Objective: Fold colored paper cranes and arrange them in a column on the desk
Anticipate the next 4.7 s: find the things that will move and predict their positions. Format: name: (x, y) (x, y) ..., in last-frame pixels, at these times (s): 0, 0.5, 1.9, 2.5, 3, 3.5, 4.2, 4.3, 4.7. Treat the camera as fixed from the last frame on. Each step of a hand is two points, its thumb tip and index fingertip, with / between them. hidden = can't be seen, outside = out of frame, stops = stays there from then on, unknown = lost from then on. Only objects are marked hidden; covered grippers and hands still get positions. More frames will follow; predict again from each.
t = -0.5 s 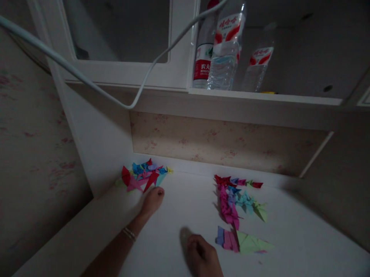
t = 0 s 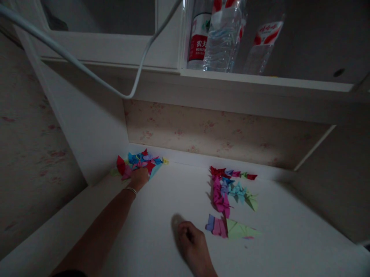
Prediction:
red folded paper triangle: (150, 167) (153, 168) (181, 217) (236, 221) (249, 234) (246, 230) stops
left hand: (150, 174)/(147, 173) (150, 174)/(150, 178) (175, 216)/(175, 216) (226, 213)/(229, 215) (241, 223)/(244, 224) (237, 218)/(236, 219) (236, 222)/(240, 227) (236, 217)/(240, 222) (184, 203)/(185, 205)
right hand: (181, 228)/(177, 232) (179, 228)/(177, 233) (188, 228)/(187, 212) (181, 231)/(176, 232) (178, 230)/(174, 233) (180, 234)/(172, 232) (180, 235)/(172, 235) (182, 235)/(173, 237) (180, 230)/(174, 239)

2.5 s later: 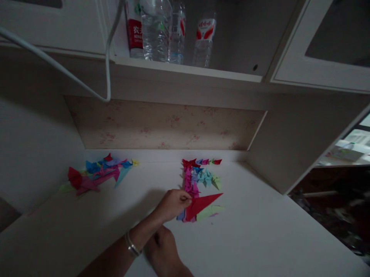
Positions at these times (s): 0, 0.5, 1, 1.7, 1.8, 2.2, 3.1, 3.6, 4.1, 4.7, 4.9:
red folded paper triangle: (201, 205) (214, 212) (211, 210) stops
blue folded paper boat: (127, 164) (127, 164) (127, 164) (127, 164) (127, 164) (127, 164) (127, 164) (127, 164) (134, 174) (146, 191) (147, 213)
left hand: (190, 200)/(194, 202) (206, 205)/(209, 206) (203, 201)/(203, 202) (201, 205)/(205, 209) (200, 201)/(204, 205) (149, 202)/(153, 204) (134, 220)/(139, 223) (137, 220)/(142, 225) (137, 220)/(143, 224) (134, 212)/(138, 215) (135, 215)/(139, 214)
right hand: (148, 232)/(142, 235) (147, 231)/(143, 236) (149, 235)/(141, 235) (148, 236)/(140, 238) (149, 236)/(141, 240) (146, 231)/(141, 243) (129, 182)/(128, 185) unknown

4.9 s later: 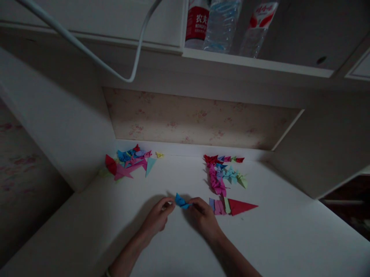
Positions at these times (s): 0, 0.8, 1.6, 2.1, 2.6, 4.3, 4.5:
blue folded paper boat: (182, 202) (180, 206) (181, 206) (181, 208) (181, 208) hidden (225, 163)
left hand: (174, 203)/(175, 202) (178, 208)/(175, 212) stops

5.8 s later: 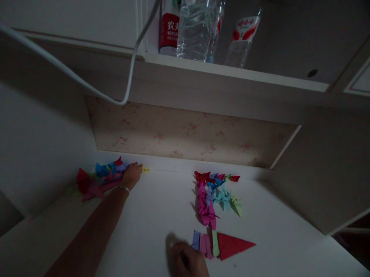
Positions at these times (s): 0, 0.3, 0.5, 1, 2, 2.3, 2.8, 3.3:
yellow folded paper boat: (146, 169) (146, 169) (145, 169) (166, 193) (178, 237) (175, 235) (173, 235) (176, 237)
left hand: (137, 171)/(141, 169) (139, 169)/(143, 169) (139, 171)/(145, 170) (160, 195)/(161, 196) (170, 242)/(171, 246) (169, 238)/(168, 247) (167, 237)/(165, 244) (168, 232)/(169, 229)
right hand: (172, 250)/(169, 253) (172, 251)/(169, 253) (173, 250)/(169, 254) (182, 242)/(178, 242) (188, 238)/(182, 242) stops

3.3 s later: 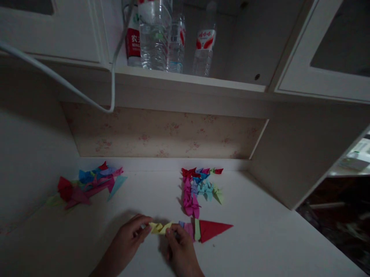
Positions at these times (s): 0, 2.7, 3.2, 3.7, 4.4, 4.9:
yellow folded paper boat: (160, 229) (214, 174) stops
left hand: (151, 224)/(153, 222) (215, 175)/(213, 171) (189, 191)/(192, 195) (135, 243)/(136, 246) (132, 265)/(142, 265) (134, 261)/(144, 260)

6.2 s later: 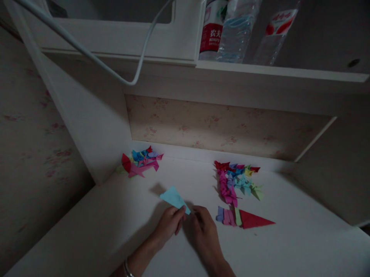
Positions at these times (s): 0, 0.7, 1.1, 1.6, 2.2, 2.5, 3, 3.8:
light blue folded paper triangle: (174, 199) (177, 198) (178, 198) (178, 198) (186, 208) (186, 207) (212, 229) (250, 219)
left hand: (187, 205)/(185, 220) (179, 201)/(175, 215) (177, 199)/(174, 211) (170, 196)/(165, 206) (183, 203)/(178, 214) (180, 202)/(179, 210) (197, 232)/(194, 240) (193, 220)/(189, 227)
right hand: (194, 215)/(190, 209) (191, 213)/(187, 215) (192, 212)/(188, 216) (192, 211)/(189, 215) (194, 210)/(187, 216) (193, 214)/(187, 213) (230, 239)/(222, 232) (258, 211)/(257, 215)

